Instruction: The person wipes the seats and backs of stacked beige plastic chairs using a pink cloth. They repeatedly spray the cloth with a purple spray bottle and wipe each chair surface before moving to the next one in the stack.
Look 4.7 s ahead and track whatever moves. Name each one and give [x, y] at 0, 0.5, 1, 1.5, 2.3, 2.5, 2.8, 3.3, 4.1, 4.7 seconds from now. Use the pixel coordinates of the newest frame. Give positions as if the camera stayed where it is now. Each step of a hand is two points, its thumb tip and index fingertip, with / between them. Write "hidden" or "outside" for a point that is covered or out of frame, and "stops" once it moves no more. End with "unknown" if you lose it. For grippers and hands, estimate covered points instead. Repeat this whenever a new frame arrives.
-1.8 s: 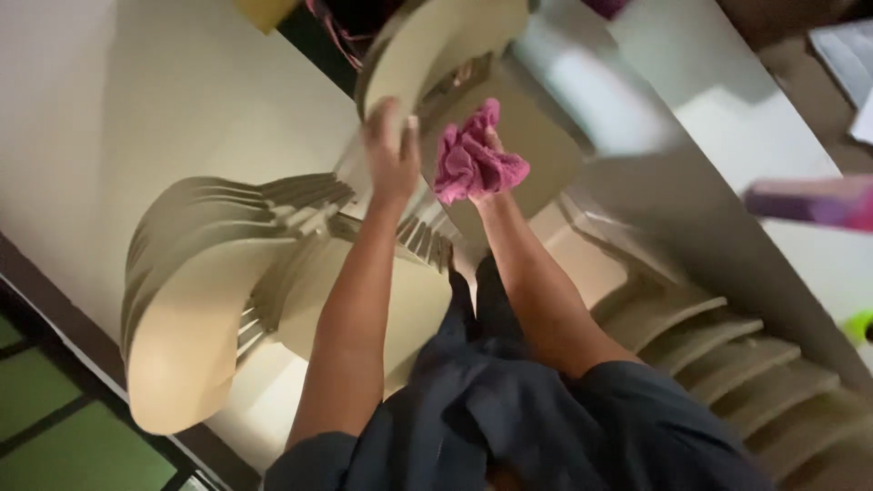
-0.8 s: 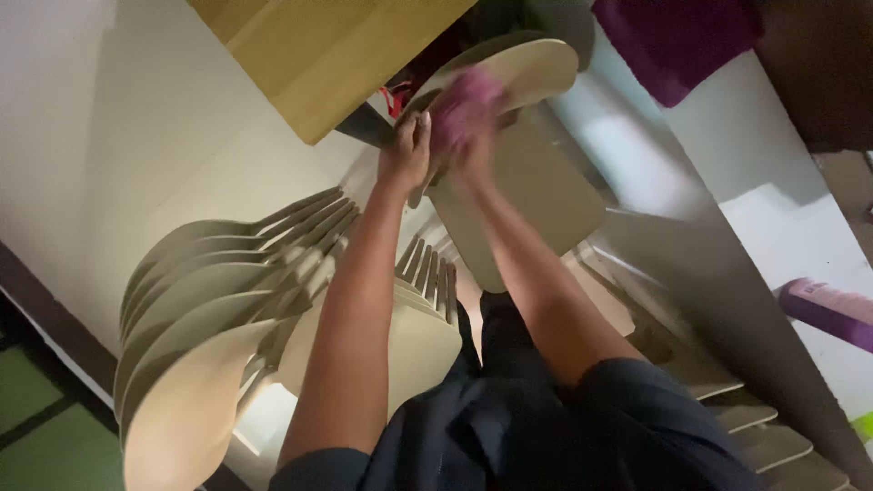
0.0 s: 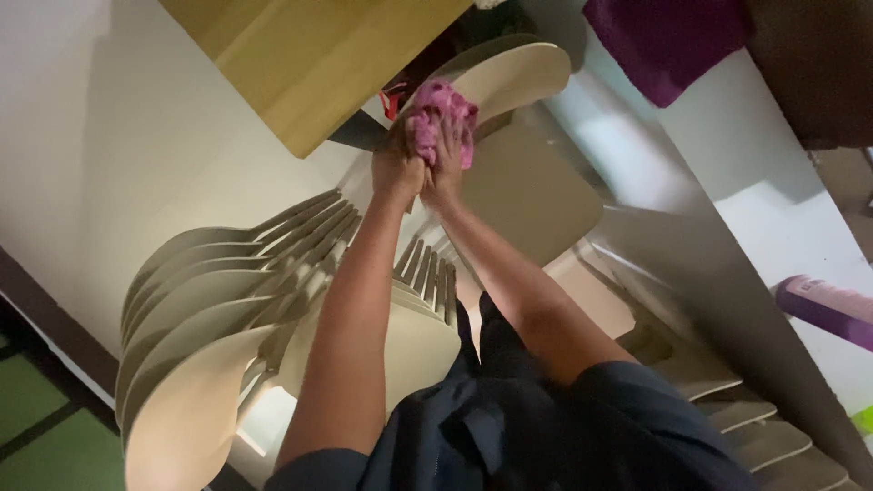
pink cloth: [442, 120] [444, 111] [443, 105] [436, 159] [442, 142] [422, 178] [457, 104] [498, 89] [531, 72] [487, 113]
left hand: [413, 124]/[412, 118] [410, 125]/[408, 116] [413, 124]/[411, 117] [409, 136]/[408, 131] [412, 192]/[400, 156] [403, 188]/[388, 154] [409, 191]/[393, 156] [454, 148]/[429, 106] [457, 158]/[415, 106] [461, 160]/[419, 109]
right hand: [443, 140]/[460, 110] [452, 132]/[472, 106] [439, 137]/[448, 117] [422, 181]/[422, 163] [433, 162]/[434, 141] [413, 191]/[415, 169] [450, 123]/[488, 99] [482, 100]/[505, 90] [540, 73]/[523, 77] [470, 119]/[478, 99]

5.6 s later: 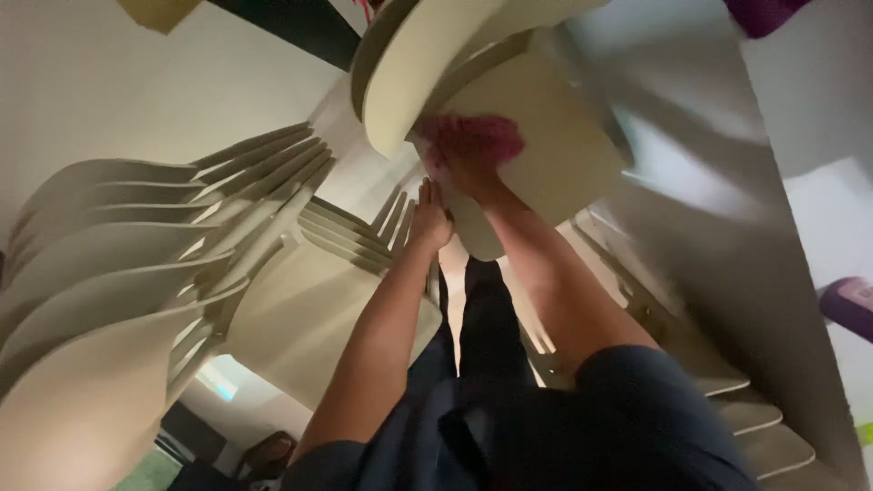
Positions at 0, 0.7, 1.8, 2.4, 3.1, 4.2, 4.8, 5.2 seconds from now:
pink cloth: [475, 140] [472, 134] [510, 134] [490, 179] [464, 131] [599, 183] [599, 178] [577, 192]
left hand: [449, 211]/[433, 178] [449, 212]/[437, 171] [458, 202]/[448, 162] [435, 206]/[432, 175] [430, 207]/[424, 184] [473, 232]/[477, 197] [482, 231]/[482, 198] [483, 237]/[485, 203]
right hand: [438, 153]/[433, 120] [428, 149]/[428, 123] [476, 129]/[481, 101] [461, 188]/[459, 163] [431, 138]/[427, 121] [570, 177]/[576, 161] stops

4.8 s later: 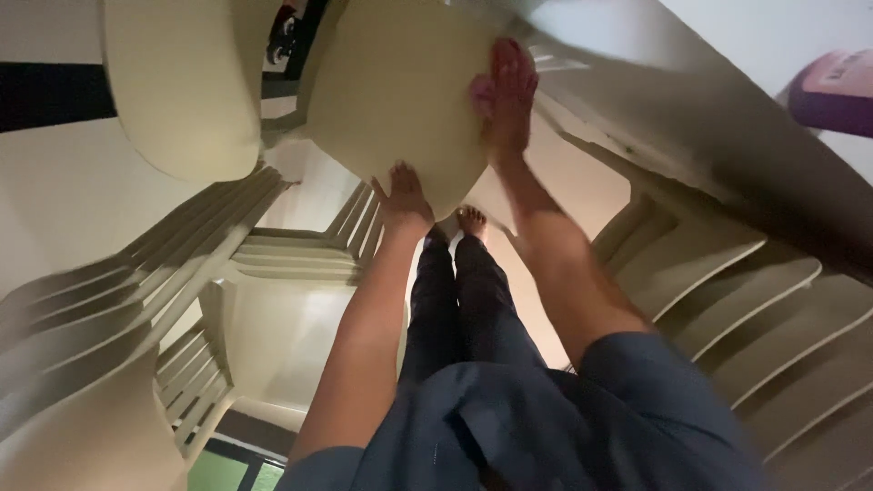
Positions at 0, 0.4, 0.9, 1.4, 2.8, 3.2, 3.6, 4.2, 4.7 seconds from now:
pink cloth: [503, 87] [488, 114] [459, 156] [449, 152] [413, 191] [376, 171] [371, 169] [458, 127] [479, 106]
left hand: [421, 197]/[407, 165] [426, 203]/[415, 168] [439, 200]/[419, 167] [422, 194]/[419, 162] [378, 198]/[397, 185] [370, 199]/[386, 193] [379, 192]/[380, 190] [393, 184]/[392, 180] [395, 185]/[398, 188]
right hand: [471, 101]/[471, 79] [471, 105]/[469, 82] [452, 141]/[447, 118] [436, 142]/[429, 119] [387, 223]/[371, 209] [360, 205]/[338, 185] [357, 191]/[329, 177] [452, 114]/[432, 103] [441, 121]/[444, 98]

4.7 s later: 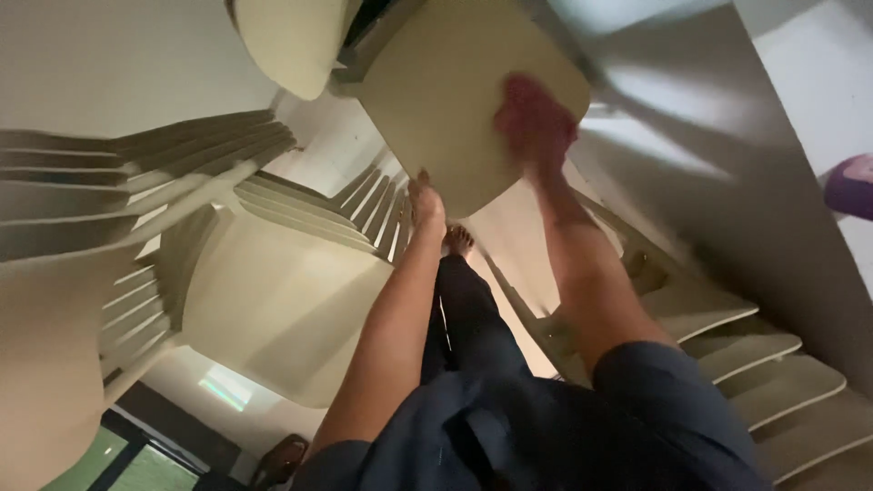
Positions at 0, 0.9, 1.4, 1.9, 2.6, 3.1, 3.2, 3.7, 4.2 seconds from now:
pink cloth: [533, 119] [482, 151] [489, 133] [530, 85] [515, 26] [554, 64] [566, 69] [648, 144] [716, 419]
beige plastic chair: [467, 98] [467, 98] [467, 98] [467, 98] [455, 101] [472, 127] [477, 132] [501, 213] [515, 394]
left hand: [421, 171]/[418, 176] [460, 187]/[444, 139] [450, 196]/[447, 142] [446, 179]/[435, 145] [416, 145]/[389, 140] [402, 152]/[401, 158] [398, 159]/[382, 160] [388, 254]/[384, 260] [379, 400]/[369, 398]
right hand: [495, 120]/[502, 101] [439, 163]/[449, 138] [448, 136]/[464, 109] [461, 93]/[482, 64] [488, 50]/[517, 17] [520, 71]/[552, 45] [534, 81]/[572, 46] [602, 168]/[658, 124] [654, 414]/[743, 415]

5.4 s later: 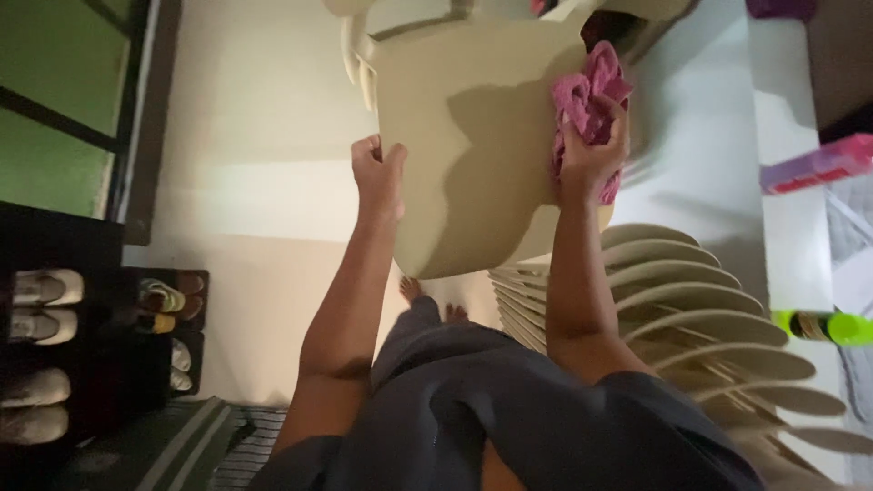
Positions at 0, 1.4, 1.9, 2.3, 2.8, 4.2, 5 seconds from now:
pink cloth: [591, 109] [505, 54] [503, 80] [425, 90] [440, 59] [449, 76] [442, 155]
beige plastic chair: [484, 143] [446, 80] [442, 100] [448, 84] stops
left hand: [402, 148]/[389, 142] [398, 103]/[383, 105] [393, 113]/[382, 114] [399, 109]/[397, 93] [387, 95]/[396, 69] [384, 83]/[370, 69] [413, 115]/[401, 92]
right hand: [568, 116]/[597, 98] [491, 63]/[509, 50] [482, 95]/[503, 68] [419, 88]/[422, 73] [427, 55]/[437, 32] [430, 70]/[445, 55] [438, 145]/[438, 142]

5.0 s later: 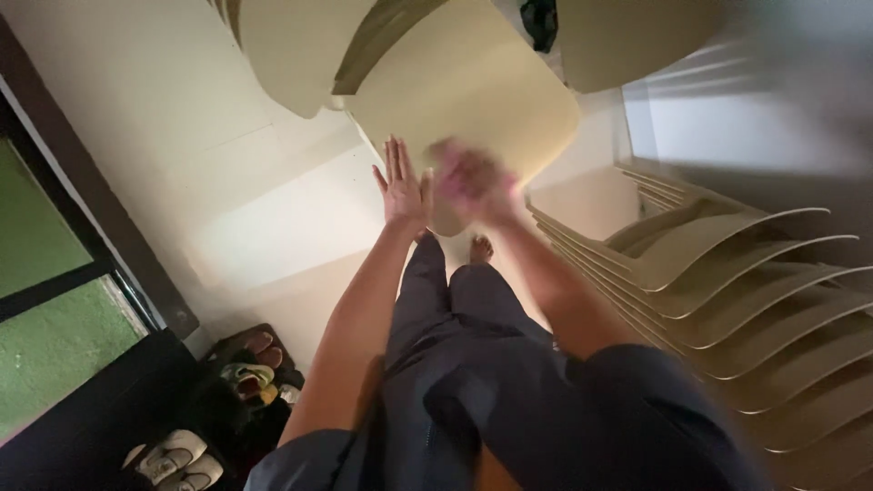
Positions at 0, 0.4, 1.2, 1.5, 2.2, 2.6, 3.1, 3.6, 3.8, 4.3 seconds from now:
pink cloth: [469, 177] [471, 177] [439, 136] [464, 47] [570, 138] [667, 138] [777, 76] [786, 57] [720, 40] outside
left hand: [428, 170]/[397, 141] [457, 187]/[428, 160] [424, 157]/[388, 128] [419, 147]/[384, 120] [555, 164]/[523, 129] [670, 155]/[654, 127] [777, 92]/[771, 69] [780, 27]/[775, 50] [701, 29]/[690, 41] [599, 3]/[575, 12]
right hand: [461, 170]/[456, 157] [456, 187]/[464, 157] [420, 151]/[404, 120] [426, 64]/[433, 25] [569, 145]/[575, 128] [687, 159]/[665, 134] [828, 111]/[850, 83] [763, 63]/[812, 40] [720, 40]/[756, 13] outside

